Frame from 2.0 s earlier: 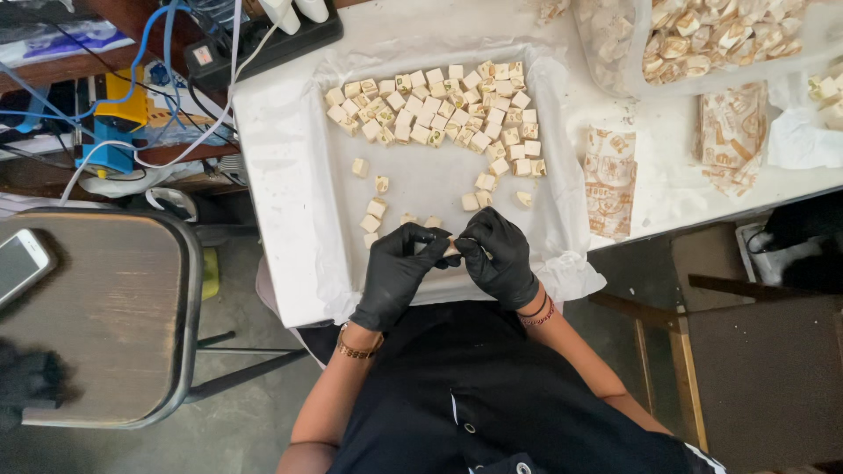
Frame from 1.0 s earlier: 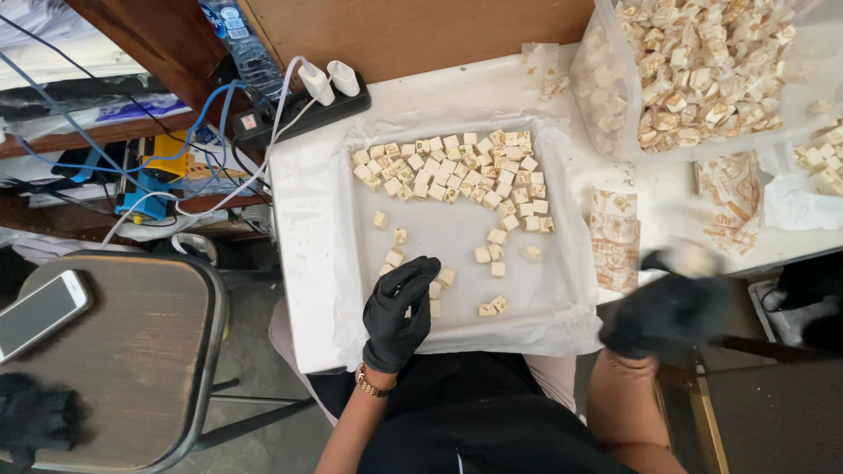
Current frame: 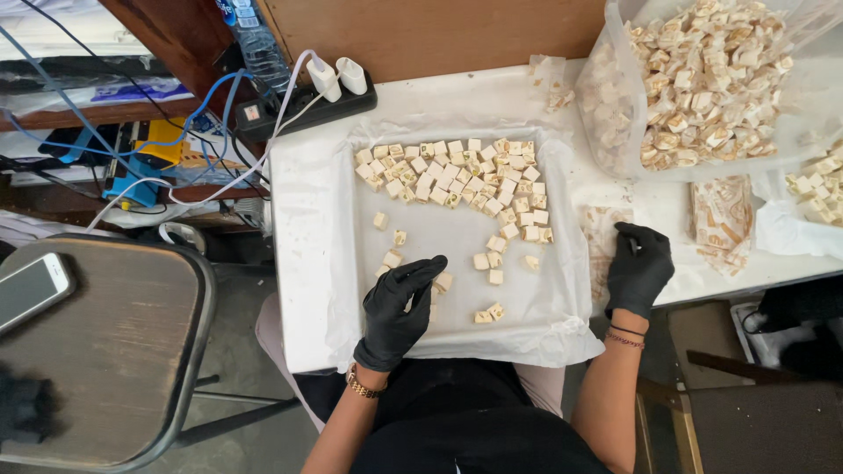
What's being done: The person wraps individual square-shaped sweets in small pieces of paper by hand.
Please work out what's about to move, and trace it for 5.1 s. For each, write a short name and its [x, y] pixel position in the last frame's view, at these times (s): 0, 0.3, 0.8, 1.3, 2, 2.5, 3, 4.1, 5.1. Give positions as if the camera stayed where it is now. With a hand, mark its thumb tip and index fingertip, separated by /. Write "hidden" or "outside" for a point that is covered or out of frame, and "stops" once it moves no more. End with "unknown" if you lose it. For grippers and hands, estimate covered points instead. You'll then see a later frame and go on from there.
printed translucent wrapper: hidden [606, 242] [614, 239] [639, 221] [411, 276] [373, 247] [397, 259] [431, 272] [425, 287]
cream square sweet: [399, 238] [399, 238] [399, 238] [399, 238] [399, 238] [408, 250] [416, 262] [419, 278] [427, 280]
left hand: [430, 275]/[442, 266] [434, 275]/[444, 266] [431, 271]/[443, 264] [426, 270]/[432, 259] [405, 251]/[404, 247] [354, 253]/[348, 247] [398, 248]/[401, 248] [425, 276]/[416, 268] [445, 302]/[434, 273]
right hand: [622, 234]/[622, 225] [633, 224]/[629, 215] [638, 226]/[650, 217] [665, 216]/[671, 214] [421, 308]/[410, 301] [408, 258]/[398, 220] [417, 267]/[416, 255] [414, 293]/[417, 288] [418, 287]/[446, 280]

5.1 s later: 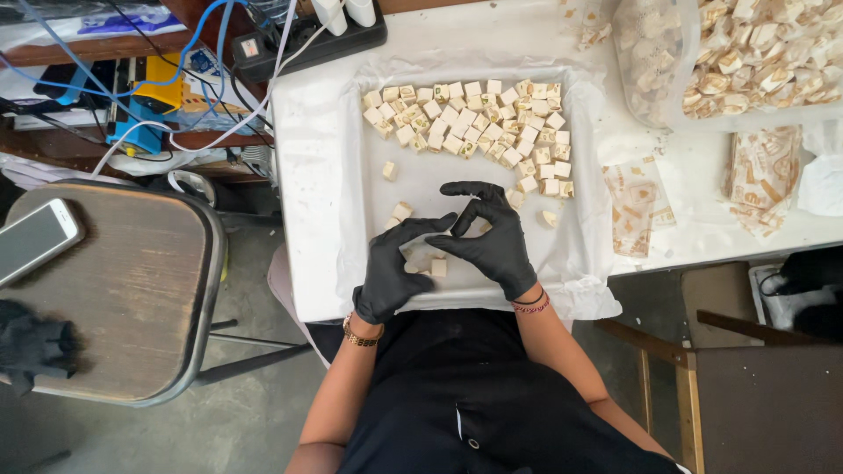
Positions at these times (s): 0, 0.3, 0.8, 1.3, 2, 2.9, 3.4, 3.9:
printed translucent wrapper: [435, 241] [444, 230] [448, 237] [453, 235] [456, 247] [422, 235] stops
left hand: [455, 257]/[445, 226] [455, 239]/[437, 230] [445, 249]/[434, 240] [448, 248]/[441, 245] [451, 261]/[438, 251] [453, 243]/[437, 225] [425, 242]/[421, 246] [443, 256]/[433, 234]
right hand: [427, 241]/[457, 234] [442, 217]/[458, 231] [435, 239]/[437, 229] [441, 240]/[439, 225] [433, 275]/[437, 238] [448, 254]/[459, 241] [432, 273]/[452, 226] [438, 257]/[431, 256]

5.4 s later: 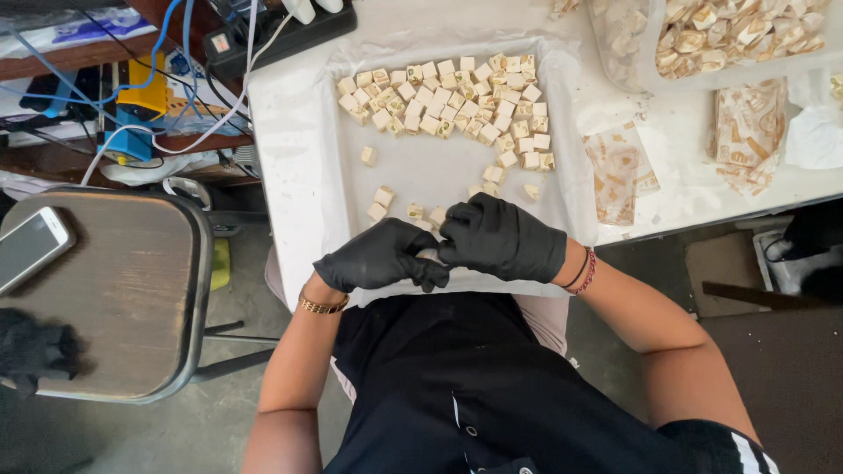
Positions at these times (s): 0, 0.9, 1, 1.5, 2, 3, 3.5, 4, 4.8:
printed translucent wrapper: [432, 245] [447, 237] [449, 242] [472, 199] hidden hidden hidden hidden hidden
cream square sweet: [432, 245] [445, 237] [449, 242] [472, 199] hidden hidden hidden hidden hidden
printed translucent wrapper: hidden hidden hidden hidden hidden [413, 206] [363, 195] [363, 200] [400, 220]
cream square sweet: [437, 216] [437, 216] [437, 216] [437, 216] [437, 216] [435, 213] [435, 212] [430, 217] [418, 227]
left hand: [444, 275]/[444, 275] [459, 251]/[462, 255] [462, 261]/[462, 259] [456, 247]/[422, 176] [395, 213]/[381, 188] [401, 195]/[405, 194] [334, 206]/[342, 214] [341, 206]/[350, 212] [387, 220]/[391, 233]
right hand: [453, 258]/[461, 249] [455, 240]/[453, 217] [462, 244]/[463, 230] [492, 198]/[487, 195] [703, 28]/outside [422, 227]/[415, 220] [442, 223]/[436, 201] [414, 226]/[412, 188] [410, 237]/[421, 193]

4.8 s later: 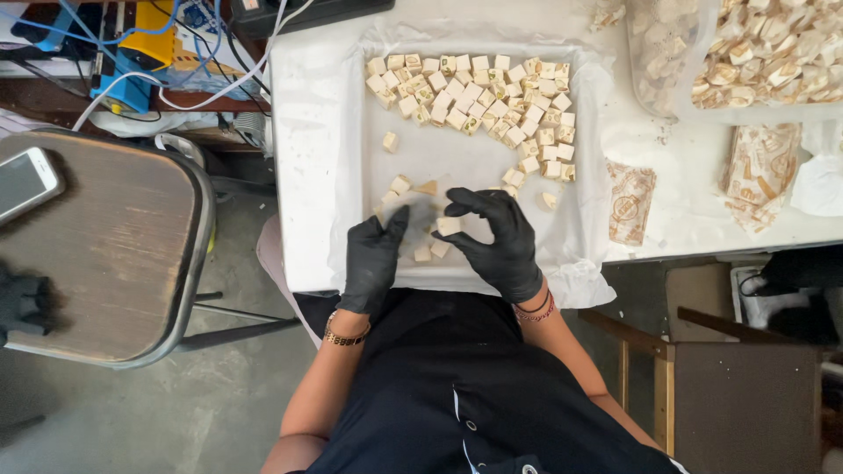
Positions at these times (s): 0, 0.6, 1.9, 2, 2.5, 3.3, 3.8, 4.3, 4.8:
printed translucent wrapper: [415, 213] [437, 235] [449, 231] [454, 232] [447, 240] [472, 258] [444, 254] [435, 240] [430, 241]
cream square sweet: [448, 225] [452, 233] [443, 237] [448, 240] hidden hidden hidden [439, 240] [444, 243]
left hand: [402, 211]/[404, 225] [421, 225]/[429, 232] [443, 235]/[428, 226] [454, 237]/[440, 229] [452, 267]/[442, 227] [450, 260]/[444, 258] [460, 271]/[440, 239] [437, 224]/[421, 252] [456, 251]/[438, 231]
right hand: [434, 234]/[454, 191] [443, 230]/[447, 188] [443, 274]/[439, 247] [454, 265]/[446, 252] [440, 246]/[457, 233] [446, 277]/[454, 254] [442, 268]/[451, 240] [452, 259]/[448, 255] [450, 240]/[457, 250]

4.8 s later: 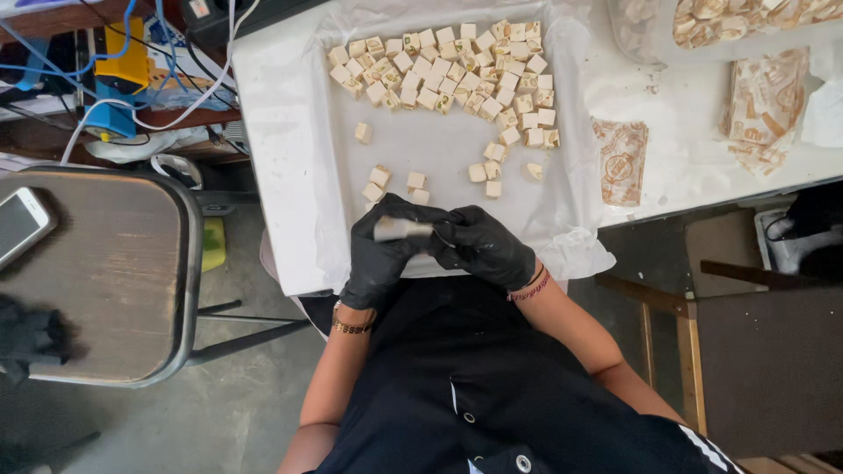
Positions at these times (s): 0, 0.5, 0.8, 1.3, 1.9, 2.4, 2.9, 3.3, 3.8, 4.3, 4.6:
printed translucent wrapper: [408, 229] [412, 217] [414, 208] [424, 246] [431, 223] [449, 241] hidden hidden hidden hidden hidden
cream square sweet: [421, 229] [426, 228] [427, 227] [428, 225] [431, 223] [449, 241] hidden hidden hidden hidden hidden
printed translucent wrapper: hidden hidden hidden hidden hidden hidden [625, 156] [625, 156] [653, 138] [409, 197] [346, 186]
left hand: [436, 236]/[416, 217] [425, 215]/[417, 217] [433, 204]/[412, 209] [435, 263]/[433, 270] [445, 215]/[437, 203] [444, 229]/[442, 209] [402, 208]/[410, 189] [398, 202]/[409, 186] [399, 201]/[407, 184] [411, 185]/[417, 183] [333, 183]/[339, 182]
right hand: [431, 225]/[438, 234] [434, 235]/[435, 232] [423, 243]/[435, 236] [434, 261]/[441, 238] [443, 214]/[442, 232] [491, 183]/[493, 174] [723, 78]/[717, 35] [621, 155]/[666, 136] [682, 139]/[681, 166] [422, 239]/[405, 188] [430, 237]/[421, 206]

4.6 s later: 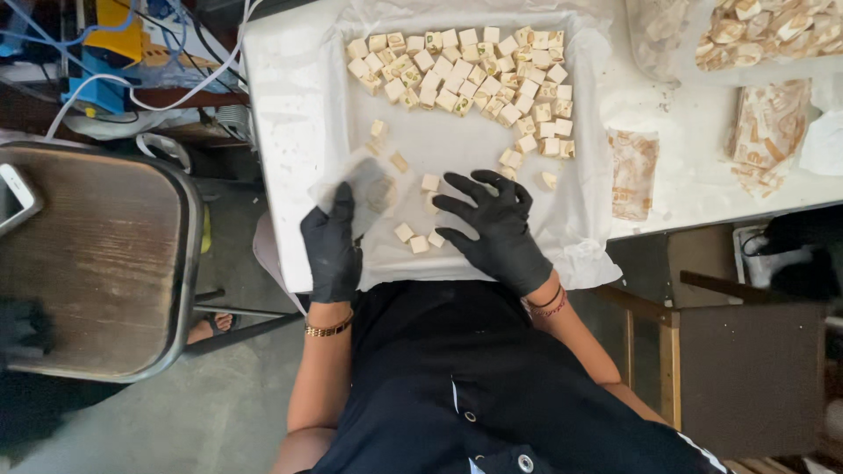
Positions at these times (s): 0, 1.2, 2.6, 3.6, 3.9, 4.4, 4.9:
printed translucent wrapper: [362, 184] [423, 196] [445, 238] [464, 226] [466, 227] [478, 245] [441, 248]
cream square sweet: [436, 238] [435, 209] [447, 244] stops
left hand: [348, 179]/[353, 179] [411, 190]/[417, 192] [448, 236]/[440, 237] [459, 245]/[451, 244] [457, 244]/[452, 245] [472, 272]/[458, 258] [470, 258]/[460, 231]
right hand: [439, 239]/[433, 207] [427, 215]/[446, 197] [436, 227]/[463, 229] [451, 238]/[456, 184] [468, 213]/[468, 215] [451, 253]/[445, 217] [448, 252]/[453, 230]

